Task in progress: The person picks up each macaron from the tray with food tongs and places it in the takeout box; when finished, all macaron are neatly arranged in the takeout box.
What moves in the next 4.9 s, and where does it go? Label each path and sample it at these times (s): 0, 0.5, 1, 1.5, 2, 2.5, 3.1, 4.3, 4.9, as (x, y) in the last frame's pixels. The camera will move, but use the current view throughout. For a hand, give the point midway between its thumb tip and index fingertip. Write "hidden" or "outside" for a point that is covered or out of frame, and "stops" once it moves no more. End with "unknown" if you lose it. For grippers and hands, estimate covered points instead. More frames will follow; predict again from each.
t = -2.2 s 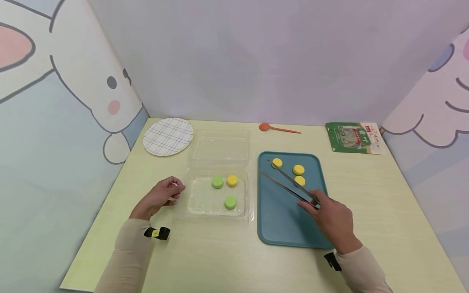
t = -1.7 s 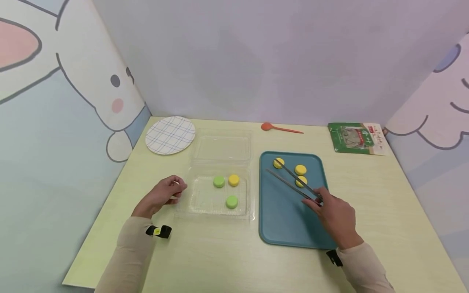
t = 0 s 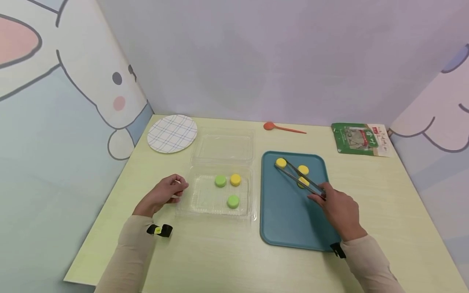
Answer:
metal food tongs: (303, 180) (303, 180) (302, 179) (299, 178) (291, 181) (284, 183) (268, 192) (248, 202) (244, 201)
yellow macaron: (281, 163) (281, 163) (278, 160) (273, 158) (262, 162) (253, 166) (237, 179) (220, 198) (218, 199)
right hand: (317, 196) (317, 196) (317, 195) (314, 195) (308, 197) (299, 201) (285, 207) (263, 214) (261, 212)

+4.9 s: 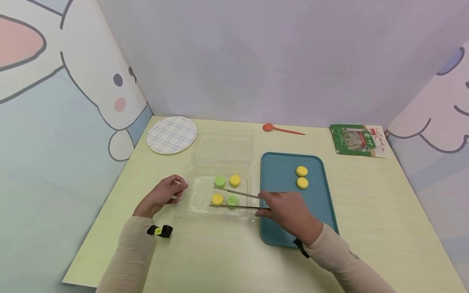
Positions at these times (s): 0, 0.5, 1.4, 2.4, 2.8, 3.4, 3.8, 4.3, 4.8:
metal food tongs: (243, 201) (248, 195) (273, 191) (310, 198) (321, 202) (329, 205) (327, 205) (327, 205) (321, 198)
yellow macaron: (302, 183) (302, 183) (302, 183) (302, 183) (302, 183) (302, 183) (302, 183) (301, 183) (293, 175)
right hand: (260, 212) (264, 207) (289, 208) (324, 216) (338, 222) (345, 229) (342, 226) (342, 226) (335, 217)

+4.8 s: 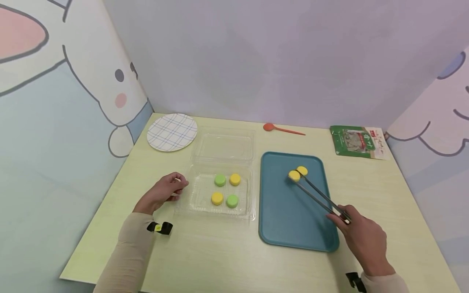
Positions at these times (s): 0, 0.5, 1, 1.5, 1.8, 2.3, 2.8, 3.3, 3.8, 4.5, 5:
metal food tongs: (321, 198) (313, 193) (313, 188) (311, 189) (310, 188) (302, 183) (284, 179) (253, 185) (235, 193) (223, 198) (223, 196)
yellow macaron: (294, 175) (286, 171) (288, 168) (291, 172) (289, 173) (280, 168) (261, 165) (231, 177) (214, 191) (201, 199) (201, 197)
right hand: (335, 217) (327, 212) (328, 206) (326, 205) (325, 204) (317, 200) (299, 195) (271, 199) (253, 205) (238, 207) (239, 205)

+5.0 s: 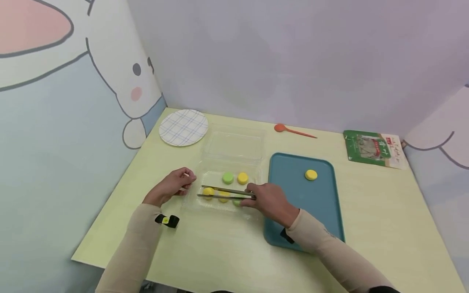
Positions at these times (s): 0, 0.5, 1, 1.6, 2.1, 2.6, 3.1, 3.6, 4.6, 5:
metal food tongs: (229, 194) (231, 193) (235, 189) (266, 187) (302, 188) (327, 190) (335, 192) (336, 193) (335, 193) (329, 188)
yellow macaron: (311, 175) (311, 175) (311, 175) (311, 175) (311, 175) (311, 175) (311, 175) (311, 175) (311, 171) (304, 166)
right hand: (245, 204) (247, 203) (253, 202) (282, 204) (316, 206) (341, 209) (350, 212) (351, 215) (350, 214) (342, 208)

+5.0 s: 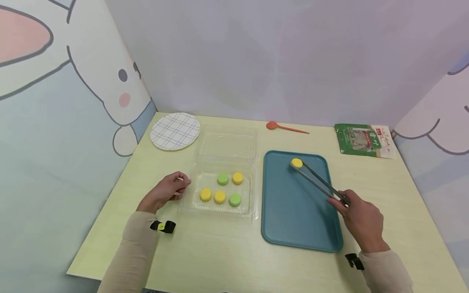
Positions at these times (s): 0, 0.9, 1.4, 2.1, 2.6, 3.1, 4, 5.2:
metal food tongs: (322, 183) (304, 176) (291, 175) (264, 177) (247, 179) (234, 180) (230, 178) (258, 176)
yellow macaron: (297, 163) (277, 156) (263, 158) (235, 163) (219, 169) (209, 174) stops
right hand: (337, 202) (318, 193) (306, 193) (281, 192) (264, 194) (252, 193) (247, 191) (275, 192)

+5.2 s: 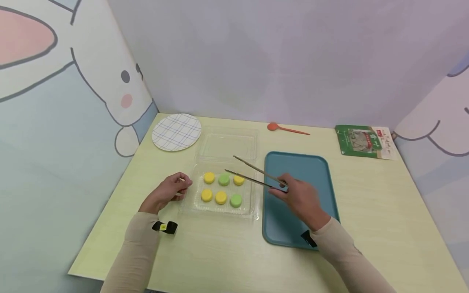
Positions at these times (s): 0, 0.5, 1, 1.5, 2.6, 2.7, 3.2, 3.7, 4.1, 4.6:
metal food tongs: (259, 177) (288, 178) (314, 184) (345, 192) (354, 204) (354, 205) (353, 201) stops
left hand: (188, 184) (188, 184) (188, 185) (188, 184) (188, 184) (188, 184) (188, 184) (184, 166) (190, 154) (200, 145)
right hand: (276, 192) (302, 196) (327, 201) (360, 211) (361, 221) (360, 221) (359, 224) (313, 180) (269, 153) (259, 147)

